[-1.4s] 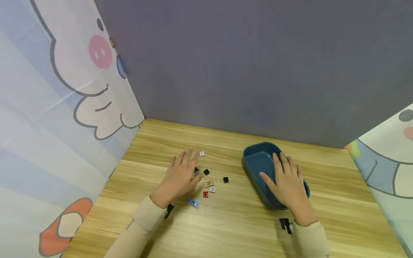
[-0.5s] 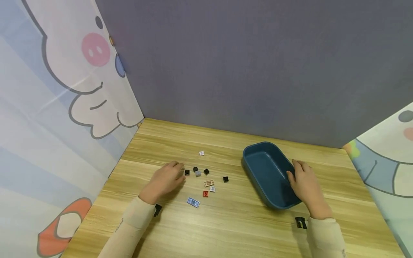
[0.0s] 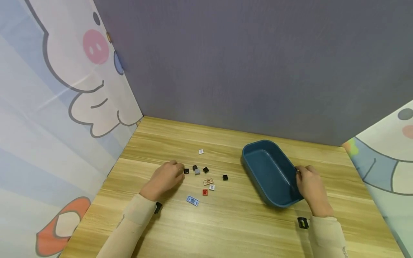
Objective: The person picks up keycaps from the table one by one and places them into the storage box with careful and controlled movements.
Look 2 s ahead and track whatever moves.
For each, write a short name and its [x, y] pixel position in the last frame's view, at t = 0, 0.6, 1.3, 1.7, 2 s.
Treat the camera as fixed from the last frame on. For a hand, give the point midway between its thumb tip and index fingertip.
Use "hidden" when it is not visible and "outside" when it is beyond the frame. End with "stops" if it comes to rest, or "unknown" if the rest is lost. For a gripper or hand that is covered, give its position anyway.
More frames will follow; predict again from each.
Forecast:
black keycap: [187, 171] [187, 171] [186, 171] [185, 169] [196, 158]
left hand: [182, 175] [180, 176] [182, 174] [180, 173] [192, 163]

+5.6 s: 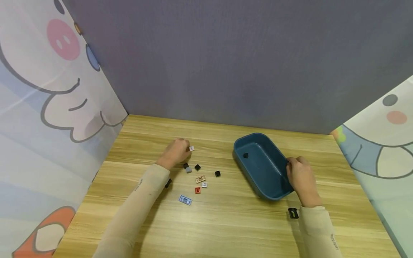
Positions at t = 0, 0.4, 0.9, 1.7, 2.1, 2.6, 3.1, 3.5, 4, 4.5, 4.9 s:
white keycap: [192, 148] [192, 148] [191, 148] [220, 142] [235, 145] [255, 154] [249, 158] [244, 160] stops
left hand: [187, 153] [188, 152] [188, 153] [217, 147] [233, 148] [253, 158] [252, 161] [235, 157] [212, 154] [181, 162] [182, 168]

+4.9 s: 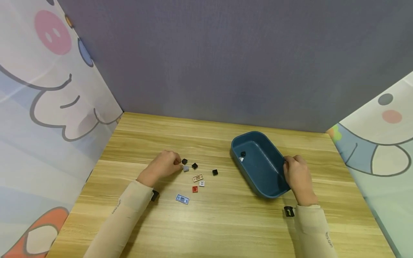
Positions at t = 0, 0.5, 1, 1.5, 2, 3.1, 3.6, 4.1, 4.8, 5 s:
black keycap: [185, 161] [185, 161] [185, 161] [191, 155] [219, 151] hidden [251, 164] stops
left hand: [179, 168] [180, 168] [179, 168] [188, 162] [214, 157] [250, 167] [242, 166] [219, 159] [193, 177] [191, 181]

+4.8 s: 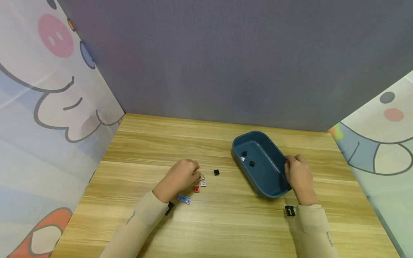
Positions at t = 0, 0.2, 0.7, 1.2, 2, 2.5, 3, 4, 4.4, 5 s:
long beige keycap: [201, 177] [201, 177] [201, 177] [200, 178] [206, 168] [233, 156] [258, 162] [247, 168] stops
left hand: [194, 177] [193, 181] [191, 186] [191, 185] [197, 175] [227, 163] [254, 165] [241, 165] [213, 171] [213, 178]

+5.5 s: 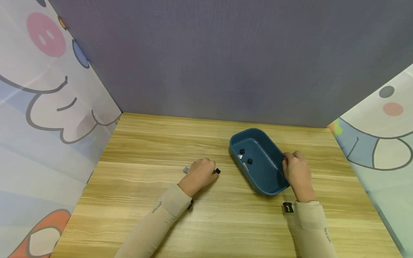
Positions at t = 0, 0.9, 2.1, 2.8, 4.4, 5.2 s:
black keycap: [217, 171] [221, 166] [257, 164] [257, 172] stops
left hand: [214, 178] [217, 173] [256, 172] [249, 170] [182, 176] [183, 176]

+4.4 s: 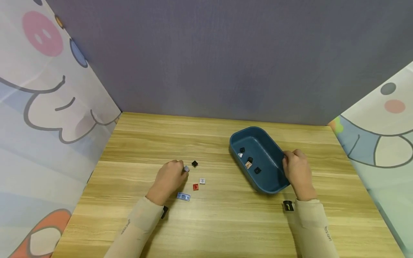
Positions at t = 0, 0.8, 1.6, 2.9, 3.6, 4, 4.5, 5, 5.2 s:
gray keycap: [187, 168] [187, 168] [188, 165] [257, 161] hidden hidden hidden hidden hidden
left hand: [182, 175] [183, 175] [184, 172] [257, 166] [260, 171] [242, 168] [207, 173] [199, 188] [199, 188]

